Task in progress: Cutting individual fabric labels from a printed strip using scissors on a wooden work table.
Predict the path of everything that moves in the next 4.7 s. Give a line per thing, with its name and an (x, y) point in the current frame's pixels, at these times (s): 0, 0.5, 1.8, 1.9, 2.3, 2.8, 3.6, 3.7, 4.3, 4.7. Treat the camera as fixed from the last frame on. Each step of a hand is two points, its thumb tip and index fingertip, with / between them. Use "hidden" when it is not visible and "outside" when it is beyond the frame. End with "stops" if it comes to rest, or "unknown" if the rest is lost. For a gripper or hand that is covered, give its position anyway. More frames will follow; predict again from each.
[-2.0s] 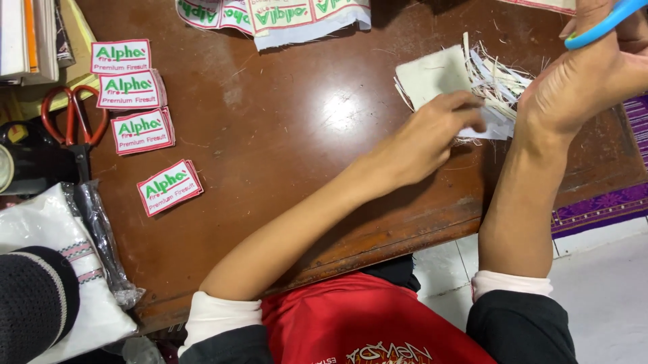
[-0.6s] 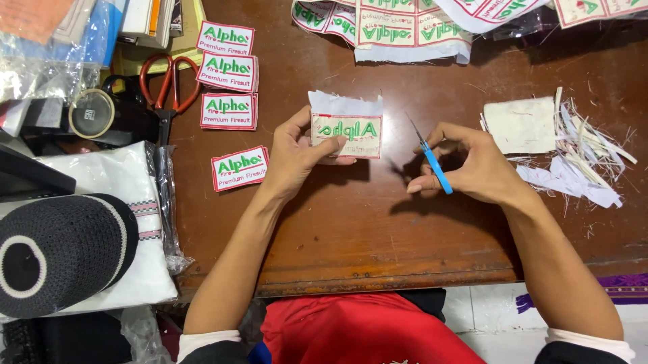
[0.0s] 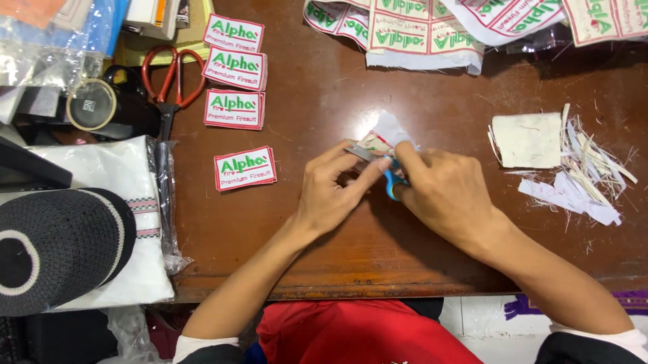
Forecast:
blue-handled scissors: (385, 170) (372, 158) (384, 178) (382, 183) (379, 194) (382, 195) (385, 184) (392, 171) (416, 150) (431, 146)
embroidered Alpha fabric label: (379, 144) (364, 131) (317, 113) (313, 112) (311, 111) (322, 127) (311, 110) (311, 112) (360, 142) (383, 148)
left hand: (389, 163)/(380, 168) (374, 151)/(371, 155) (331, 127)/(317, 109) (330, 127)/(314, 110) (327, 125)/(313, 112) (319, 129)/(326, 123) (315, 126)/(283, 90) (315, 125)/(246, 77) (351, 150)/(369, 149) (331, 139)/(317, 104)
right hand: (398, 179)/(409, 165) (381, 172)/(386, 145) (378, 204)/(375, 182) (376, 211)/(372, 187) (374, 223)/(370, 199) (376, 224)/(371, 200) (379, 212)/(376, 187) (380, 197)/(379, 174) (393, 171)/(399, 148) (403, 162)/(418, 137)

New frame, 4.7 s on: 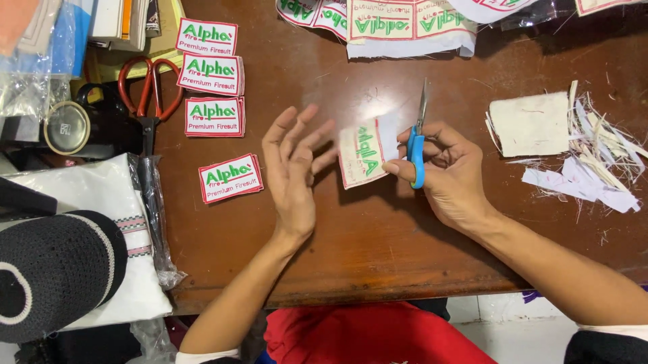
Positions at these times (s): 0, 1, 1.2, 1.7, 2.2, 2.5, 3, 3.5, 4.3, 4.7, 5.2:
blue-handled scissors: (417, 145) (408, 150) (389, 174) (375, 192) stops
embroidered Alpha fabric label: (366, 151) (333, 144) (299, 127) (298, 129) (300, 131) (299, 132) (299, 131) (300, 131) stops
left hand: (305, 148)/(289, 110) (355, 164)/(346, 153) (327, 148)/(316, 139) (330, 152)/(316, 140) (335, 156)/(321, 140) stops
right hand: (387, 164)/(403, 135) (379, 167)/(390, 142) (373, 207)/(377, 169) (365, 225)/(365, 193) (367, 227)/(366, 196) stops

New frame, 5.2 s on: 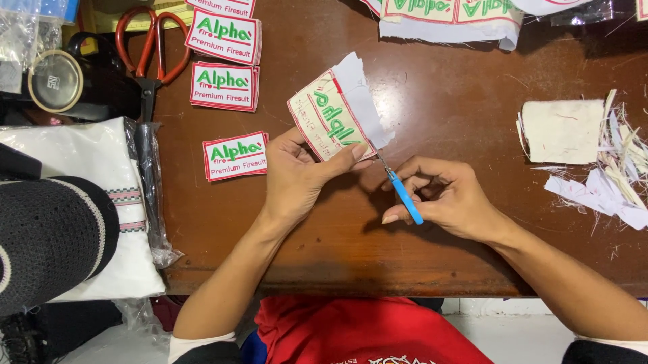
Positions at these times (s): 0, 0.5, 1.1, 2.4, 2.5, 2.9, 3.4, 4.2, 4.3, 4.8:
embroidered Alpha fabric label: (333, 116) (334, 116) (339, 120) (335, 124) (336, 125) (337, 127) (340, 129) (344, 134) (343, 138) (347, 140)

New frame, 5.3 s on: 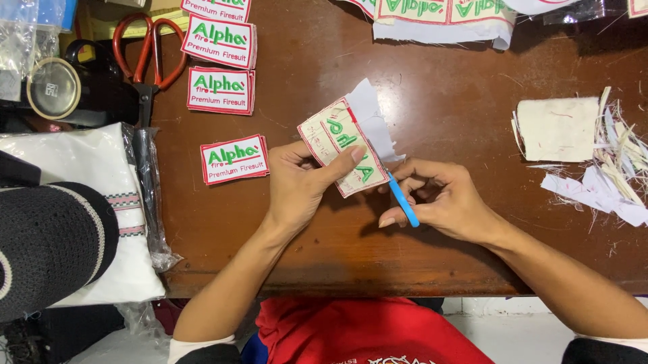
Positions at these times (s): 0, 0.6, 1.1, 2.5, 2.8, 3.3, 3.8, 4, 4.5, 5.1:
embroidered Alpha fabric label: (344, 145) (346, 146) (343, 146) (353, 157) (353, 157) (348, 159) (352, 162) stops

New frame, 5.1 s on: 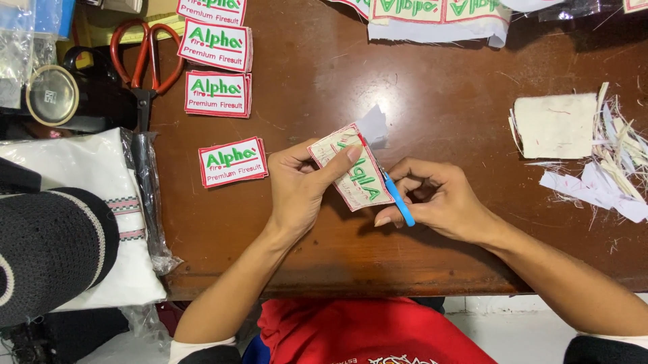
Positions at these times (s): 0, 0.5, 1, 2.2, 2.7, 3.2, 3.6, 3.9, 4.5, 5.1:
blue-handled scissors: (390, 186) (390, 184) (389, 183) (387, 183) (390, 181) (390, 180) (391, 178) (418, 154) (421, 154) (411, 163)
embroidered Alpha fabric label: (351, 166) (354, 168) (355, 176) (352, 176) (359, 182) (362, 182) (357, 178) (349, 161) (377, 167) (381, 182)
left hand: (360, 151)/(352, 148) (363, 154)/(355, 151) (368, 156)/(358, 149) (356, 147)/(350, 137) (360, 148)/(355, 140) (362, 148)/(357, 140) (356, 147)/(351, 137) (350, 139)/(344, 128) (377, 152)/(378, 138) (371, 153)/(371, 142)
right hand: (379, 222)/(381, 194) (377, 215)/(382, 192) (384, 213)/(383, 184) (380, 215)/(381, 189) (383, 212)/(384, 189) (386, 205)/(384, 184) (383, 205)/(386, 183) (392, 173)/(401, 153) (391, 172)/(407, 149) (387, 177)/(402, 152)

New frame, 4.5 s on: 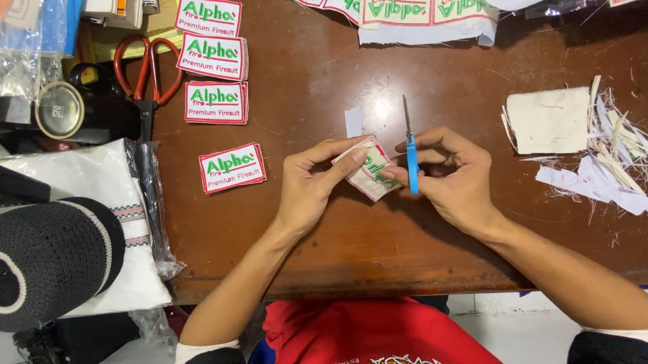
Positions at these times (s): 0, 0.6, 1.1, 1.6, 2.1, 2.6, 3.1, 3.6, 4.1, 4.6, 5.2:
blue-handled scissors: (411, 154) (401, 163) (408, 156) (439, 129) (443, 127) (436, 132) (420, 143) (420, 141) (417, 147) (426, 141) (424, 145)
embroidered Alpha fabric label: (369, 168) (373, 183) (371, 175) (367, 153) (389, 137) (384, 142) (358, 172) (359, 170) (367, 173) (369, 166) (370, 164)
left hand: (366, 154)/(368, 140) (362, 155)/(361, 144) (341, 134)/(352, 133) (347, 153)/(343, 135) (370, 181)/(373, 175) (364, 162)/(356, 126) (361, 154)/(364, 152) (362, 154)/(365, 150) (367, 163)/(370, 148) (366, 166)/(350, 162) (382, 188)/(369, 171)
right hand: (382, 173)/(397, 149) (379, 177)/(393, 152) (381, 173)/(395, 150) (404, 149)/(428, 135) (407, 149)/(428, 136) (404, 155)/(429, 138) (392, 169)/(411, 147) (392, 166)/(413, 147) (391, 174)/(416, 152) (395, 167)/(418, 147) (396, 170)/(414, 149)

